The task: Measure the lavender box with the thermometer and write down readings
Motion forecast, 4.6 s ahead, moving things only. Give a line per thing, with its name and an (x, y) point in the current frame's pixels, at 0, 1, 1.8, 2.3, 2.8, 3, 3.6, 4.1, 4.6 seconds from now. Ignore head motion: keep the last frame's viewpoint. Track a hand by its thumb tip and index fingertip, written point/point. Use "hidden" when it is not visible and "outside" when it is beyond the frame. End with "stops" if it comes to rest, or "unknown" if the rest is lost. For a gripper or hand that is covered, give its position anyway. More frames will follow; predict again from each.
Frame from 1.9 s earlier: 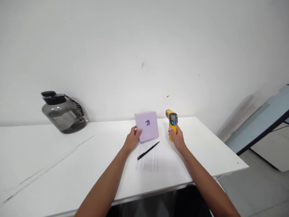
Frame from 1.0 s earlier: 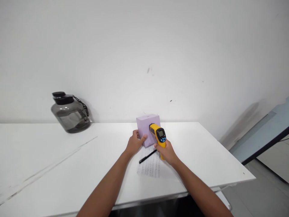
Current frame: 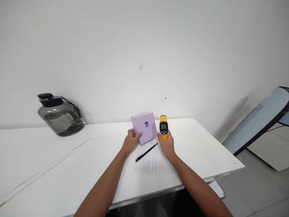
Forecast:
black pen: (147, 152) (147, 152) (147, 152) (151, 144) (170, 144) (171, 141) (169, 142) stops
right hand: (158, 132)/(160, 128) (161, 132)/(164, 127) (160, 137)/(161, 137) (154, 141)/(149, 140) (160, 137)/(159, 146) (163, 134)/(158, 143) (158, 140)/(161, 148) stops

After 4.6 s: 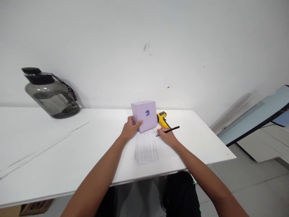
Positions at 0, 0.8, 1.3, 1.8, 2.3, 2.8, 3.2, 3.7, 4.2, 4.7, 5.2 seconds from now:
yellow infrared thermometer: (163, 119) (163, 119) (163, 119) (163, 119) (163, 119) (162, 120) (163, 119) (177, 118) (157, 122) (155, 124) (156, 124)
black pen: (168, 131) (168, 131) (169, 130) (171, 129) (158, 143) (148, 141) stops
right hand: (158, 129)/(158, 136) (158, 129)/(158, 135) (158, 129)/(159, 135) (161, 124)/(159, 132) (156, 136)/(152, 133) (162, 126)/(164, 122) (164, 124)/(167, 125) (167, 125)/(171, 119) (150, 127)/(152, 122) (150, 129)/(157, 116) (151, 129)/(159, 115)

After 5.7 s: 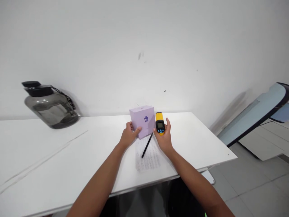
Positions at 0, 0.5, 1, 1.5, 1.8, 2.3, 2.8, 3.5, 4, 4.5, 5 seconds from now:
yellow infrared thermometer: (160, 124) (161, 123) (160, 123) (160, 123) (160, 123) (163, 126) (165, 128) stops
black pen: (147, 145) (147, 145) (147, 145) (147, 145) (147, 145) (147, 145) (147, 145) (167, 138) (167, 135) stops
right hand: (154, 129)/(167, 118) (155, 128)/(167, 118) (155, 129)/(167, 118) (154, 129)/(166, 118) (154, 129)/(166, 118) (164, 132)/(164, 126) (151, 141)/(148, 142) (159, 132)/(154, 134) (157, 134)/(160, 140) stops

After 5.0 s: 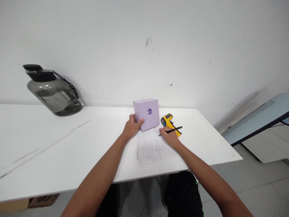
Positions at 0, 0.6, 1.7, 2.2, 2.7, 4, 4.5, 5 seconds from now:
yellow infrared thermometer: (169, 122) (169, 122) (169, 122) (167, 120) (168, 115) (166, 116) (166, 116) (168, 118)
black pen: (171, 131) (170, 131) (158, 141) (152, 141) stops
right hand: (160, 129)/(163, 135) (160, 128)/(164, 135) (158, 134)/(154, 130) (164, 126)/(169, 120) (162, 118)/(162, 114) (159, 120)/(162, 121) (159, 120)/(162, 120) (166, 124)/(170, 119)

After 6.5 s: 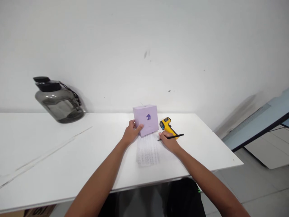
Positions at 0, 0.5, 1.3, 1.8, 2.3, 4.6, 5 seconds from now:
yellow infrared thermometer: (168, 127) (168, 127) (168, 127) (168, 127) (168, 127) (158, 125) (156, 128)
black pen: (172, 137) (170, 137) (170, 136) (171, 136) (170, 140) (154, 134) (154, 134)
right hand: (158, 134)/(161, 140) (158, 136)/(161, 141) (159, 135)/(162, 141) (159, 135)/(163, 141) (158, 133)/(161, 140) (154, 128)/(154, 126) (152, 134)/(152, 130)

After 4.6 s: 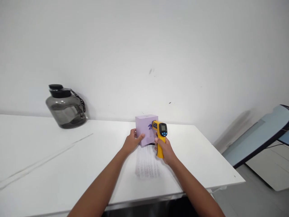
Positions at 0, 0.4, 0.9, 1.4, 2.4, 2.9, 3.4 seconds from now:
yellow infrared thermometer: (160, 135) (159, 138) (158, 138) (170, 131) (167, 131) (167, 132) (169, 133)
right hand: (156, 138)/(156, 135) (153, 144)/(154, 140) (153, 146)/(154, 143) (163, 137)/(166, 136) (163, 136)/(162, 134) (161, 138)/(162, 133) (167, 136)/(163, 135)

